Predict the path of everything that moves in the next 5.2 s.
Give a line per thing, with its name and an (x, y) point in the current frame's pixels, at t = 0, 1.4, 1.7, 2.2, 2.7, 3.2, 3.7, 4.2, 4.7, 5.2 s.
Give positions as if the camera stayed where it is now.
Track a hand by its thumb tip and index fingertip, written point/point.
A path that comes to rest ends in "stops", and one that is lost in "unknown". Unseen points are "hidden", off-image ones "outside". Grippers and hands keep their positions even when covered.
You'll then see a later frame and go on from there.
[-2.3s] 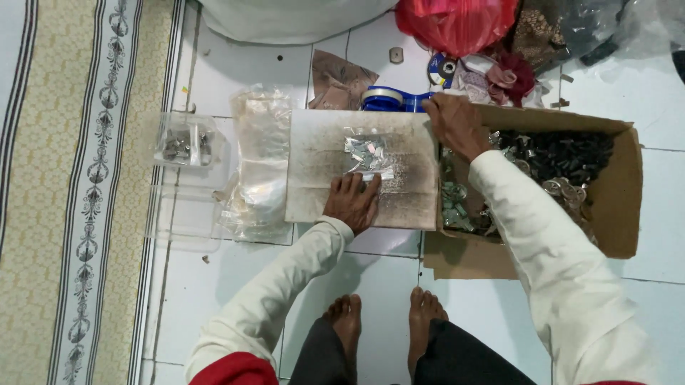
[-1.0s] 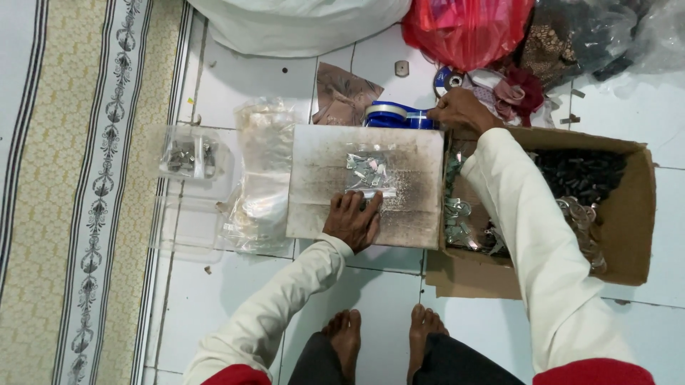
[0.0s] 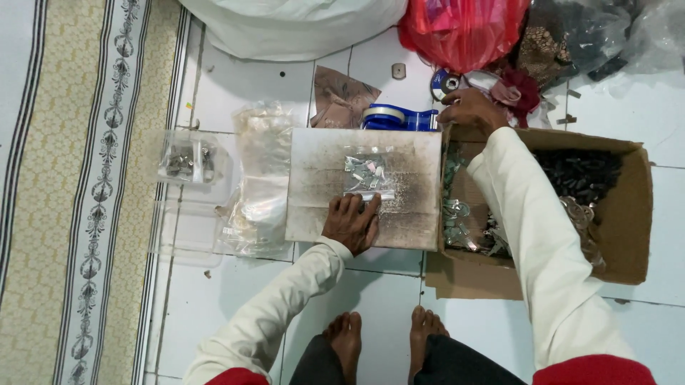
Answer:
small clear bag of metal parts: (368, 178) (365, 177) (363, 177) (363, 177) (363, 176) (363, 175) (376, 171) (379, 166) (395, 172) (400, 174)
left hand: (376, 217)/(380, 197) (379, 219)/(379, 202) (380, 219)/(376, 210) (379, 220)/(378, 208) (380, 219)/(378, 208) (377, 218)/(379, 204) (378, 217)/(383, 197) (375, 196)/(372, 191) (372, 171)/(368, 157) (374, 172)/(367, 165)
right hand: (436, 118)/(443, 104) (378, 192)/(370, 177) (378, 194)/(367, 179) (377, 197)/(368, 179) (377, 193)/(366, 175) (376, 185)/(366, 161) (390, 160)/(391, 145) (385, 195)/(398, 213) (393, 191)/(398, 198) (397, 193)/(402, 196)

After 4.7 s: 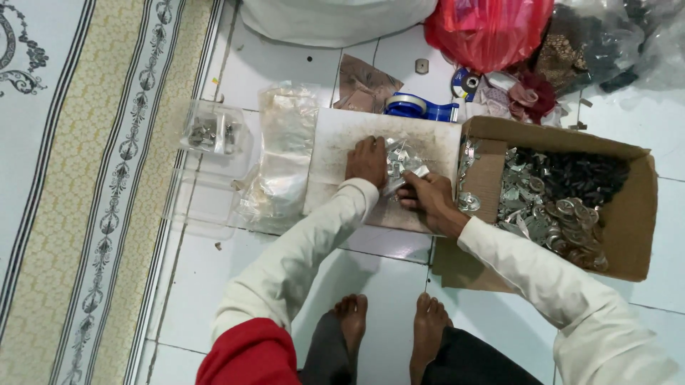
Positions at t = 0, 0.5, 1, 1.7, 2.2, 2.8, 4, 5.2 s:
small clear bag of metal parts: (402, 164) (407, 166) (301, 151) (217, 134) (218, 129) stops
left hand: (382, 157)/(381, 143) (385, 158)/(379, 150) (279, 153)/(276, 145) (170, 142)/(166, 138) (291, 135)/(286, 142) (485, 169)/(488, 166) (469, 145)/(467, 143) (371, 122)/(373, 116)
right hand: (404, 173)/(407, 181) (408, 176)/(411, 180) (302, 151)/(308, 150) (225, 138)/(235, 125) (296, 191)/(295, 183) (502, 165)/(505, 158) (503, 152)/(502, 145) (414, 134)/(409, 120)

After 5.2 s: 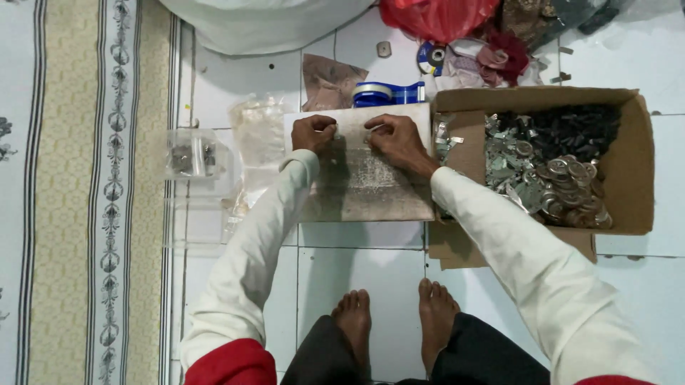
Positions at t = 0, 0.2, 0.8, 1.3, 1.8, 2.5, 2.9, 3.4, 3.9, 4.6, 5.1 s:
small silver metal clip: (333, 128) (303, 132) (300, 133) (299, 136) (299, 136) (305, 140) stops
small silver metal clip: (371, 130) (328, 134) (310, 131) (309, 136) (310, 135) (313, 141) stops
left hand: (334, 128)/(335, 121) (302, 133)/(300, 125) (301, 134)/(300, 127) (304, 142)/(299, 131) (303, 142)/(302, 132) (458, 157)/(462, 154) (458, 151)/(456, 158) (455, 149)/(455, 157) (463, 137)/(468, 123) (472, 138)/(469, 134) (464, 138)/(463, 128)
right hand: (373, 136)/(365, 122) (328, 140)/(321, 129) (306, 133)/(304, 125) (309, 141)/(307, 133) (312, 142)/(308, 129) (472, 130)/(473, 119) (474, 149)/(470, 146) (480, 154)/(467, 146) (486, 130)/(492, 119) (490, 139)/(490, 128) (480, 158)/(475, 140)

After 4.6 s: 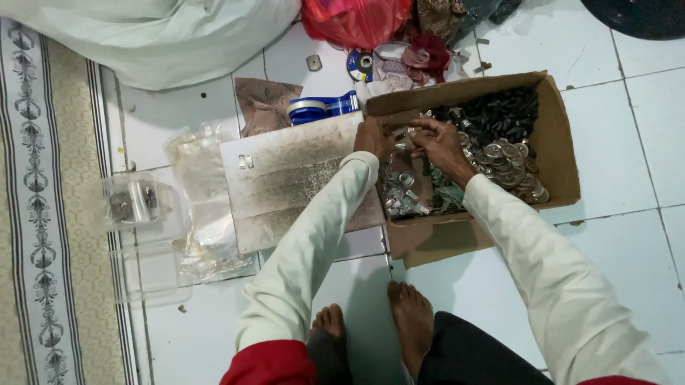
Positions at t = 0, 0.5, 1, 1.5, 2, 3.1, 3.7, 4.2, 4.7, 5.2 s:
left hand: (397, 134)/(394, 130) (392, 135)/(391, 125) (392, 141)/(390, 142) (399, 134)/(393, 139) (397, 136)/(396, 129) (401, 135)/(392, 132) (320, 136)/(320, 130) (256, 165)/(253, 162) (257, 162)/(256, 160) (256, 173)/(251, 165)
right hand: (411, 133)/(411, 123) (411, 151)/(404, 134) (405, 145)/(403, 140) (405, 138)/(405, 133) (407, 146)/(407, 137) (410, 136)/(408, 133) (353, 146)/(356, 139) (267, 161)/(258, 154) (261, 158)/(255, 153) (328, 120)/(324, 111)

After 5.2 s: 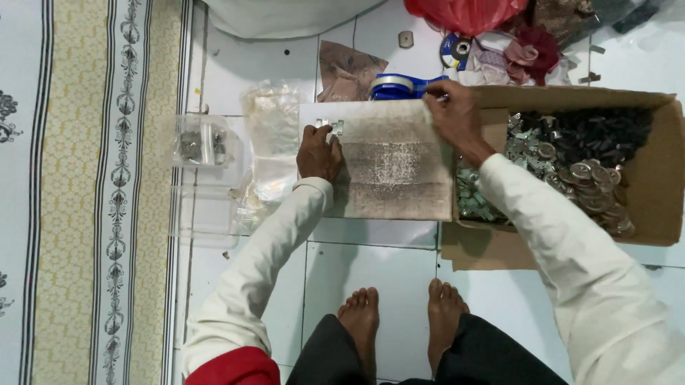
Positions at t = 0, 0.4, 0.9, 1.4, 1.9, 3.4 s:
left hand: (333, 140)/(330, 131) (332, 140)/(338, 122) (334, 133)/(341, 121) (468, 155)/(470, 152) (467, 150)/(464, 160) (487, 144)/(491, 129)
right hand: (425, 100)/(424, 91) (494, 120)/(493, 115) (497, 125)/(495, 117) (486, 155)/(480, 141) (491, 158)/(484, 152) (485, 156)/(510, 151)

